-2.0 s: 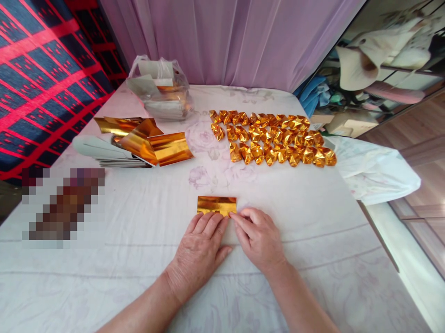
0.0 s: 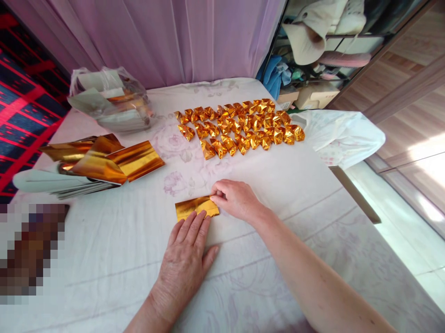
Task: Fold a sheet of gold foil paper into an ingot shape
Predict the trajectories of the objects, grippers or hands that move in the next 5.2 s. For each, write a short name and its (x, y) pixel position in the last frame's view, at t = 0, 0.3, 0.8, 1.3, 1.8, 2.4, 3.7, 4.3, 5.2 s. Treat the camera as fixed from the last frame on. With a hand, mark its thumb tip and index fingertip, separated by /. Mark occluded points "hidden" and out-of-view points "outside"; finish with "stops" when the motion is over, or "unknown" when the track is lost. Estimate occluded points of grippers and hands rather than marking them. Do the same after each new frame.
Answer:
left hand: (213, 242)/(209, 219) (214, 242)/(210, 218) (215, 242)/(210, 218) (214, 241)/(209, 217) (214, 242)/(210, 218) (214, 240)/(210, 217) (193, 244)/(191, 224) (184, 247)/(184, 227) (188, 247)/(189, 226)
right hand: (215, 196)/(213, 197) (221, 203)/(217, 202) (219, 207)/(215, 208) (214, 211)/(216, 206) (222, 208)/(217, 207) (225, 224)/(211, 218) (220, 221)/(213, 217) (220, 224)/(209, 214) (218, 228)/(209, 220)

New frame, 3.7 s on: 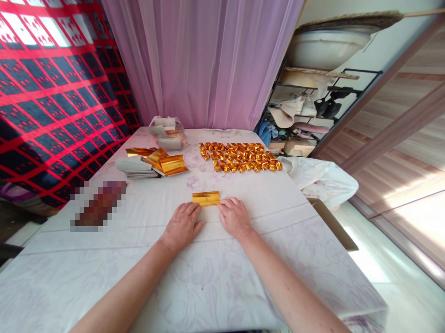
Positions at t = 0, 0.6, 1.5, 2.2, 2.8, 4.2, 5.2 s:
right hand: (222, 210)/(217, 208) (222, 212)/(215, 205) (220, 213)/(214, 209) (215, 203)/(210, 204) (211, 204)/(209, 206) stops

